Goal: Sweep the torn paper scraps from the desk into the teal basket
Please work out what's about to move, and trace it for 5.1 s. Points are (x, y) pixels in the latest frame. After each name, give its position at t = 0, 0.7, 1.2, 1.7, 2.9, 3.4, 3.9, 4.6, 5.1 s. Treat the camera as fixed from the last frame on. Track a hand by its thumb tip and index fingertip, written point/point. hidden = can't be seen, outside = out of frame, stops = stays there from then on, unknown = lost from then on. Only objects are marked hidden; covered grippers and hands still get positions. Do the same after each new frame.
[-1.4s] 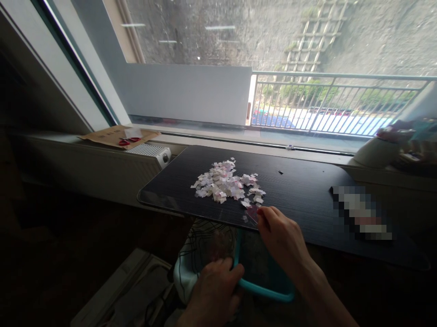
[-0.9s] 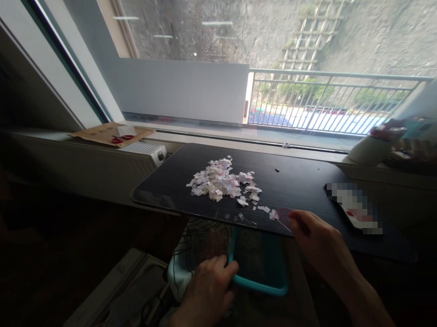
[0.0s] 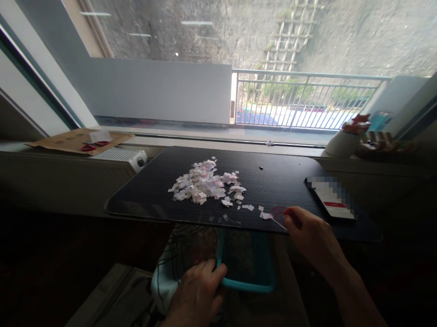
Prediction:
translucent pink protractor: (280, 216) (257, 210) (245, 211) (223, 216) (274, 212) (261, 207) (252, 220) (258, 225) (256, 240)
right hand: (291, 216)/(285, 216) (268, 209)/(265, 211) (251, 211)/(248, 212) (229, 219)/(227, 221) (282, 218)/(277, 215) (271, 212)/(265, 210) (263, 225)/(254, 222) (267, 230)/(258, 227) (269, 244)/(258, 241)

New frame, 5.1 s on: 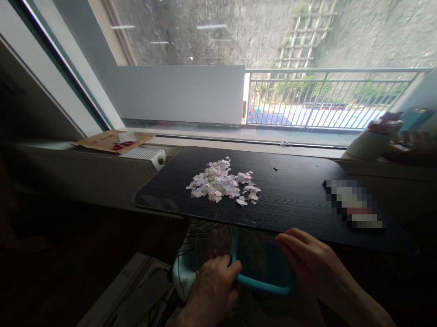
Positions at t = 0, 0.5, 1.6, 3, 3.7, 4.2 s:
translucent pink protractor: (272, 240) (262, 208) (274, 213) (277, 217) (272, 219) (272, 239)
right hand: (286, 244)/(274, 241) (268, 208)/(264, 209) (281, 211)/(278, 214) (285, 215)/(280, 216) (282, 221)/(273, 220) (289, 244)/(277, 238)

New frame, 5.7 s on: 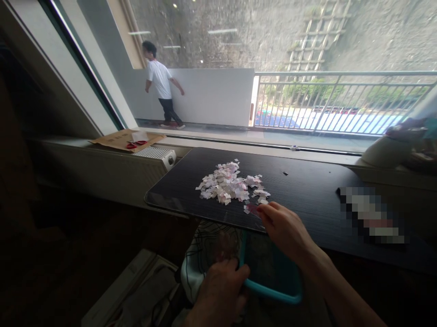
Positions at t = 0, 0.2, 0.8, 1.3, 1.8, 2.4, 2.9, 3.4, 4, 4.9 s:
translucent pink protractor: (253, 209) (256, 203) (269, 210) (256, 209) (239, 219) (238, 217) (233, 224) (267, 210) (269, 206) (277, 206)
right hand: (263, 210)/(258, 211) (263, 208)/(258, 208) (273, 209)/(271, 213) (262, 214)/(258, 215) (249, 222)/(244, 224) (248, 224)/(243, 227) (242, 229)/(237, 233) (275, 217)/(270, 217) (276, 210)/(270, 210) (285, 211)/(279, 210)

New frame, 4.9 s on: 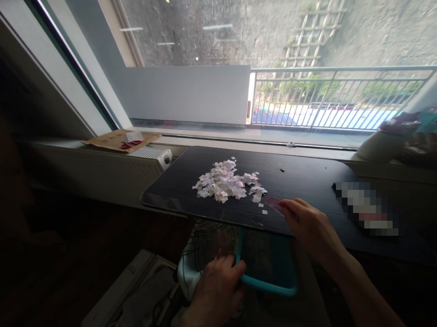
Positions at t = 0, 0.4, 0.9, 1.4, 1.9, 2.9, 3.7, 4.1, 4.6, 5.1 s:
translucent pink protractor: (273, 203) (276, 214) (282, 228) (277, 237) (278, 208) (288, 206) stops
teal plastic basket: (266, 263) (266, 261) (265, 260) (263, 260) (254, 253) (253, 250) (253, 253) (257, 256) (257, 258) (252, 258)
left hand: (238, 285)/(242, 279) (236, 282)/(242, 277) (236, 275)/(240, 273) (237, 275)/(239, 272) (232, 265)/(232, 265) (234, 262)/(233, 259) (235, 265)/(232, 261) (238, 271)/(236, 266) (235, 272)/(234, 268) (232, 275)/(231, 268)
right hand: (281, 209)/(275, 208) (285, 215)/(278, 216) (299, 233)/(287, 230) (296, 240)/(284, 238) (287, 209)/(282, 207) outside outside outside (262, 252)/(254, 254) (255, 257)/(251, 259)

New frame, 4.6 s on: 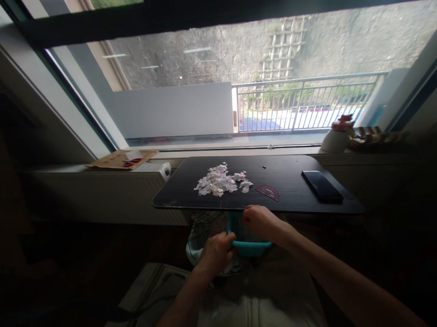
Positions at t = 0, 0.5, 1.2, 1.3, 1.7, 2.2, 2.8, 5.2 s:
left hand: (234, 248)/(234, 245) (232, 249)/(231, 245) (229, 246)/(226, 244) (229, 246)/(227, 244) (230, 248)/(227, 245) (232, 252)/(231, 249) (227, 259)/(232, 253) unknown
right hand: (251, 224)/(246, 228) (247, 230)/(245, 233) (246, 286)/(247, 288) (247, 282)/(247, 290) (214, 321)/(215, 319) (241, 230)/(238, 235) (267, 193)/(269, 188) (271, 192)/(272, 185)

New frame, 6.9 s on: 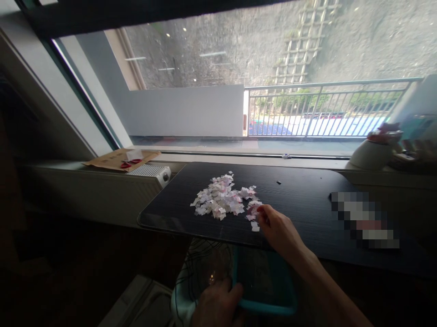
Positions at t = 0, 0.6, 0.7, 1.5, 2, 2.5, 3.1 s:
right hand: (262, 214)/(258, 213) (269, 215)/(264, 212) (266, 215)/(261, 213) (259, 219)/(255, 217) (259, 217)/(255, 216) (261, 219)/(258, 218) (252, 223)/(249, 221)

